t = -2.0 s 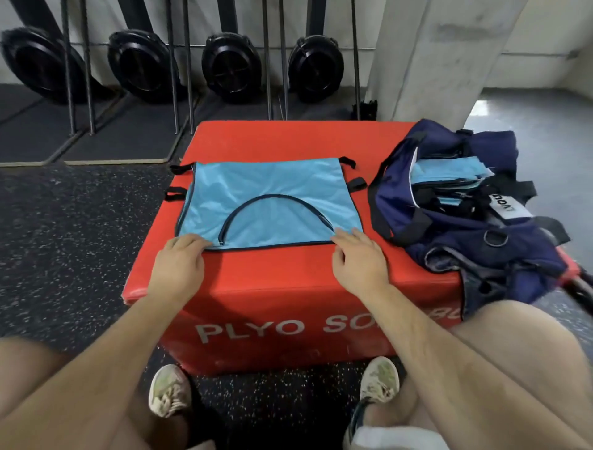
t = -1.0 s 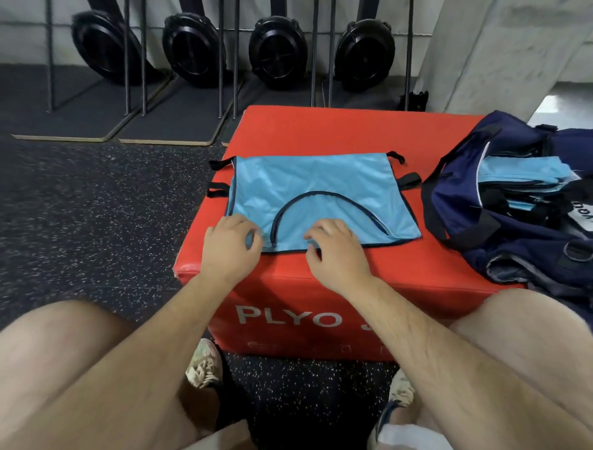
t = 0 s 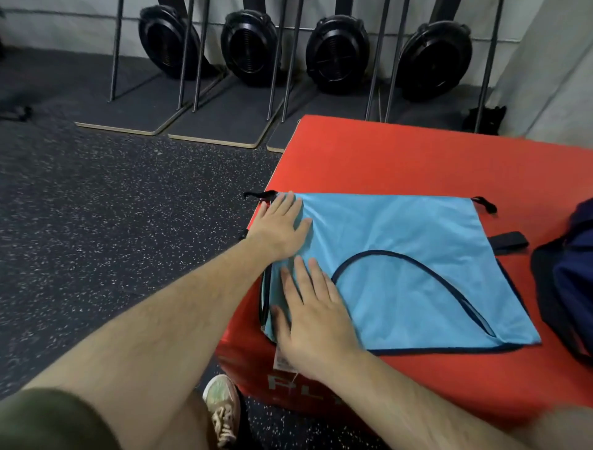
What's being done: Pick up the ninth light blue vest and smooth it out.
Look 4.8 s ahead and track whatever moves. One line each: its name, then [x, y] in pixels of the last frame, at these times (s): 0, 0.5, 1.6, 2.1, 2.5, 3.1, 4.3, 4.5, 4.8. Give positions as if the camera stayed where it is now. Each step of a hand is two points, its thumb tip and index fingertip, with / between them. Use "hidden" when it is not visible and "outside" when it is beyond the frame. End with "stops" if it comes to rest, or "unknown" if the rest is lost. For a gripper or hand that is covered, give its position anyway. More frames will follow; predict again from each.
light blue vest: [389, 271] [389, 271] [386, 271] [328, 278] [346, 270] [361, 294] [363, 303] stops
left hand: [306, 218]/[297, 196] [301, 216]/[295, 195] [279, 213]/[274, 217] [236, 195]/[238, 183] [311, 191]/[321, 188] [409, 230]/[410, 221] [380, 243]/[372, 212] [379, 235]/[373, 212] [380, 235]/[364, 209]
right hand: [276, 302]/[288, 267] [251, 322]/[269, 273] [272, 325]/[270, 309] [217, 320]/[197, 290] [310, 317]/[307, 306] [429, 332]/[404, 305] [394, 246]/[380, 227] [388, 240]/[381, 211] [397, 233]/[406, 212]

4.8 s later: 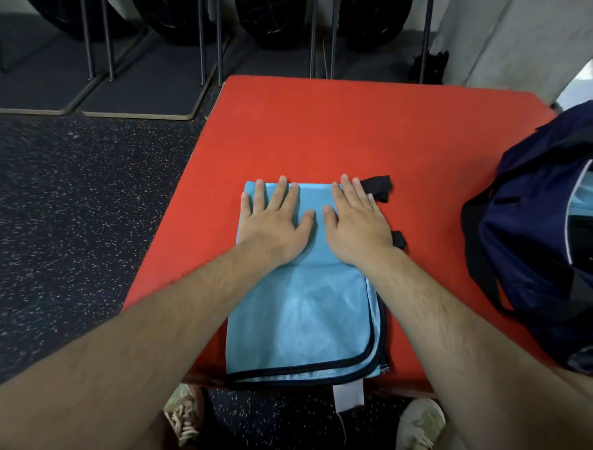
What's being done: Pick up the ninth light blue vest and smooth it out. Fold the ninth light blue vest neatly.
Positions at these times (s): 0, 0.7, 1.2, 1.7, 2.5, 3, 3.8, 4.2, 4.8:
light blue vest: [306, 280] [303, 286] [305, 266] [299, 263] [303, 274] [305, 264] [315, 271] [323, 270] [316, 267]
left hand: [310, 210]/[294, 182] [304, 228]/[295, 197] [312, 271]/[308, 234] [325, 316]/[314, 266] [303, 375]/[320, 325] [275, 337]/[280, 323] [265, 229]/[257, 235] [302, 241]/[299, 222] [322, 264]/[321, 226]
right hand: [329, 206]/[338, 180] [318, 237]/[318, 203] [324, 281]/[326, 244] [332, 314]/[325, 273] [324, 395]/[318, 312] [361, 333]/[356, 312] [351, 229]/[357, 226] [358, 227]/[356, 222] [324, 250]/[332, 222]

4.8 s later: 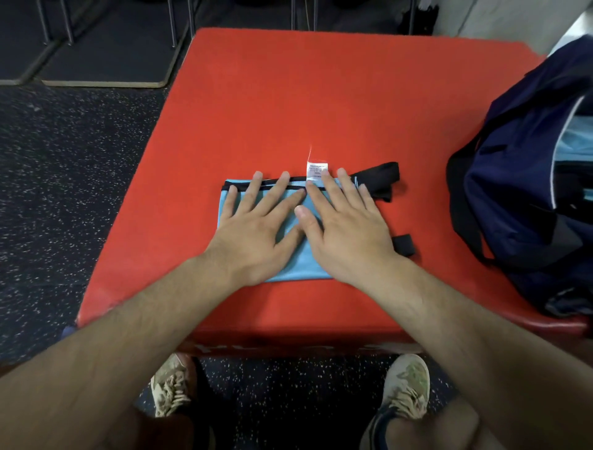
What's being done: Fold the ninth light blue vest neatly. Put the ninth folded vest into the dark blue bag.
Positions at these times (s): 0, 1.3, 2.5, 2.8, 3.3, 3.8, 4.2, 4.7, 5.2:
light blue vest: [296, 227] [297, 254] [329, 248] [322, 245] [325, 243] [325, 247] [327, 262] [314, 241] [367, 149]
left hand: [301, 222]/[301, 185] [272, 257]/[253, 235] [291, 208]/[276, 198] [333, 253]/[313, 209] [333, 276]/[301, 193] [323, 258]/[308, 223] [313, 300]/[305, 204] [268, 216]/[242, 184] [333, 150]/[320, 134]
right hand: [304, 208]/[312, 180] [311, 266]/[320, 247] [358, 198]/[368, 217] [330, 220]/[326, 192] [329, 245]/[339, 186] [324, 263]/[328, 229] [330, 241]/[321, 203] [320, 236]/[345, 235] [361, 162]/[402, 129]

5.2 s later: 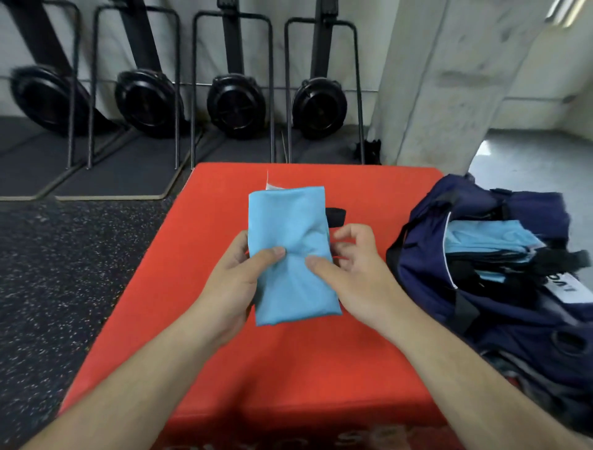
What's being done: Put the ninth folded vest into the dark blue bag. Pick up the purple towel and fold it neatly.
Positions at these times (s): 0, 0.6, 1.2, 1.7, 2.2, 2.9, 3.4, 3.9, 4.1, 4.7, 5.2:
light blue vest: [292, 255] [435, 221] [551, 220] [496, 223] [493, 230] [506, 228] [502, 233] [498, 239] stops
purple towel: [89, 413] [89, 413] [89, 413] [89, 413] [89, 413] [89, 413] [89, 413] [89, 413] [89, 413] [89, 413] outside
left hand: [285, 252]/[278, 241] [421, 245]/[382, 219] [484, 213]/[506, 211] [468, 226]/[445, 227] [465, 226]/[443, 214] [499, 231]/[487, 231] [475, 232]/[464, 238] [302, 242]/[290, 251] [140, 300]/[137, 319] outside outside
right hand: [304, 259]/[328, 238] [416, 227]/[426, 183] [534, 224]/[565, 199] [481, 236]/[494, 215] [473, 245]/[469, 233] [471, 246]/[467, 226] [487, 226]/[478, 219] [304, 230]/[306, 226] [151, 283]/[167, 287] outside outside

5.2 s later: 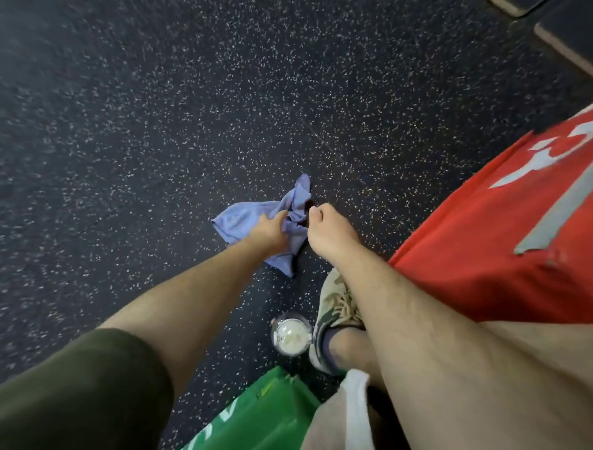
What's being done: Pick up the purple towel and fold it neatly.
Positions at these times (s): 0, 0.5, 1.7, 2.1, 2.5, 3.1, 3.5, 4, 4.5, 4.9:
purple towel: [269, 221] [304, 205] outside outside hidden outside outside outside outside outside
left hand: [288, 235]/[284, 214] [293, 193]/[286, 188] unknown
right hand: [318, 206]/[317, 217] [331, 208]/[325, 192] unknown

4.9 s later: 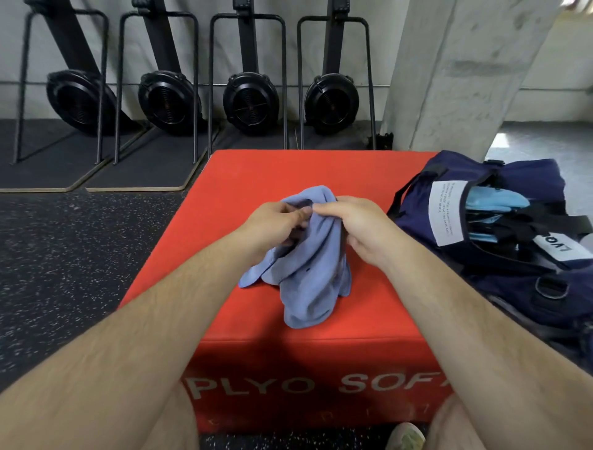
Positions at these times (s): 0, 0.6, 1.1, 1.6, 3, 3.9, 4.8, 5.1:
purple towel: [309, 258] [302, 248] [295, 230] [272, 208] [279, 189] [256, 165] [267, 151] [270, 213]
left hand: [310, 209]/[306, 223] [263, 190]/[270, 197] [229, 173]/[218, 182] [158, 104]/[128, 115] [68, 21]/[95, 15] outside [113, 40]/[102, 13] [155, 187]/[152, 181]
right hand: [316, 210]/[314, 214] [326, 202]/[323, 201] [362, 180]/[353, 175] [392, 96]/[400, 128] [410, 27]/outside outside/[409, 3] [418, 26]/[398, 16] [380, 188]/[368, 190]

